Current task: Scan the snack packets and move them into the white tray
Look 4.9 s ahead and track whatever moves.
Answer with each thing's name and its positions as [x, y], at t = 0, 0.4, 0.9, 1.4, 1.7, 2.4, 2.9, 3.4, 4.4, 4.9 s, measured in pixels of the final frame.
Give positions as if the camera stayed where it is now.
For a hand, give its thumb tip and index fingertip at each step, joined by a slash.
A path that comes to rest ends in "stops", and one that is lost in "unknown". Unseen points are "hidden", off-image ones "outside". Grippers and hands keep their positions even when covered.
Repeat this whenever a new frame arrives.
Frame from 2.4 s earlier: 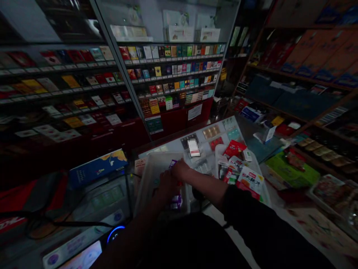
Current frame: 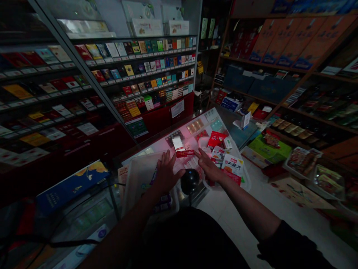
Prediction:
slim red snack packet: [185, 153] [185, 156] [184, 160] [185, 161] [186, 162] [206, 159] [214, 171] [213, 174] stops
left hand: [183, 169]/[175, 154] [183, 171]/[176, 156] [182, 174]/[176, 160] [181, 175]/[175, 161] [183, 175]/[177, 160] [205, 176]/[197, 157] [215, 185]/[208, 164] [148, 198]/[147, 181] [93, 250]/[100, 247] [96, 220]/[98, 222]
right hand: [198, 160]/[194, 151] [197, 164]/[194, 156] [195, 168]/[193, 159] [196, 170]/[193, 160] unknown

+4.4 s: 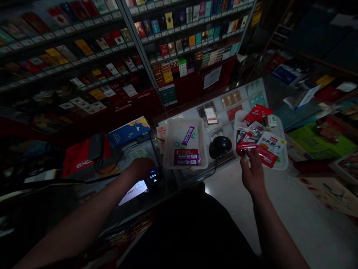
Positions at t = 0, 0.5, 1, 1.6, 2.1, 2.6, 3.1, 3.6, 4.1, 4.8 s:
purple snack stick packet: [187, 157] [187, 157] [187, 157] [187, 157] [187, 157] [187, 157] [185, 155] [189, 145] [203, 132] [216, 127]
left hand: [147, 170]/[150, 171] [149, 154]/[149, 156] unknown
right hand: [242, 159]/[245, 150] [237, 156]/[241, 148] [237, 152]/[242, 142] [209, 157]/[212, 146] [195, 158]/[193, 154] [194, 153]/[193, 153] [195, 152]/[195, 153] [206, 143]/[203, 143] [221, 132]/[218, 133] [232, 128]/[229, 129]

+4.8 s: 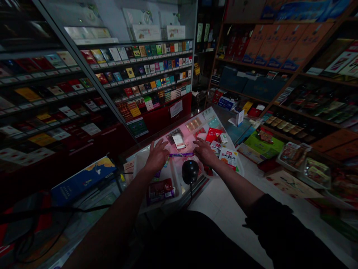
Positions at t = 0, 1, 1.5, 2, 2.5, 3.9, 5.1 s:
purple snack stick packet: [181, 155] [182, 157] [190, 153] [209, 155] [218, 157] [212, 159] [212, 159]
left hand: [168, 155]/[168, 158] [170, 155]/[170, 158] [178, 151]/[179, 153] [197, 152]/[198, 154] [207, 156]/[207, 157] [139, 183]/[139, 180] [146, 188]/[149, 188]
right hand: [195, 153]/[193, 154] [195, 154]/[194, 155] [204, 151]/[202, 152] [222, 154]/[219, 155] [231, 158]/[230, 157] [177, 184]/[175, 182] [163, 185]/[164, 184]

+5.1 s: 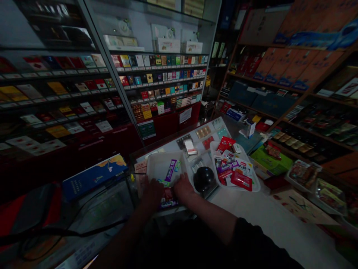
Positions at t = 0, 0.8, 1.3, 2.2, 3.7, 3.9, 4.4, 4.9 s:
wide dark red snack packet: [168, 194] [180, 169] [197, 149] [205, 154] [216, 155] [220, 154] [229, 154] [227, 154]
left hand: [159, 191]/[162, 191] [167, 169]/[168, 173] [188, 149]/[185, 150] [197, 152]/[195, 153] [206, 152]/[205, 153] [211, 150]/[211, 151] [220, 149]/[221, 149] [220, 148]/[220, 149]
right hand: [176, 190]/[177, 188] [193, 167]/[192, 166] [210, 146]/[208, 145] [220, 152]/[217, 151] [230, 154]/[228, 154] [235, 153]/[233, 153] [246, 153]/[242, 153] [245, 152]/[242, 153]

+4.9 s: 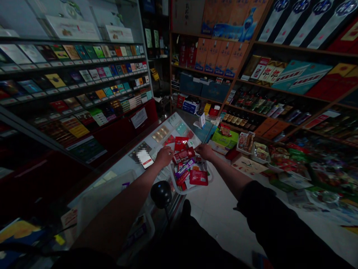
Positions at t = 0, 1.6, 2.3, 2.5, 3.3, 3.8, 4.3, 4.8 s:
purple snack stick packet: hidden [113, 207] [115, 206] [114, 208] [115, 207] [112, 203] [114, 193] [127, 181]
right hand: [197, 150]/[195, 152] [121, 191]/[123, 191] [120, 201]/[122, 200] [121, 199]/[123, 197] [124, 197]/[127, 195] [127, 190]/[127, 189] [132, 179]/[131, 179] [146, 170]/[144, 172]

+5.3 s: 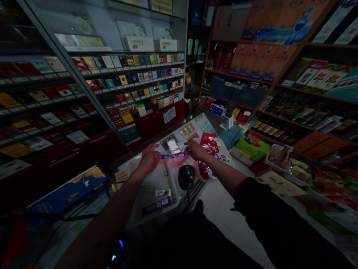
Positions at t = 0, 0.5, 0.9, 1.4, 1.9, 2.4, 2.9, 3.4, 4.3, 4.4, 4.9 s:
purple snack stick packet: [173, 155] [177, 160] [178, 161] [177, 160] [188, 157] [203, 154] [208, 155] stops
left hand: [160, 156]/[162, 157] [164, 160]/[165, 162] [165, 161]/[166, 163] [165, 160]/[166, 162] [176, 157]/[178, 158] [192, 156]/[193, 157] [198, 154]/[199, 156] [194, 152]/[195, 153] [144, 182]/[145, 181] [140, 187]/[141, 185] [139, 189]/[142, 189]
right hand: [186, 152]/[185, 153] [190, 157]/[188, 158] [191, 158]/[189, 159] [190, 159]/[189, 160] [200, 154]/[199, 155] [215, 150]/[213, 152] [219, 150]/[217, 150] [218, 149]/[217, 150] [186, 165]/[185, 164] [175, 173]/[173, 170] [152, 192]/[152, 188]

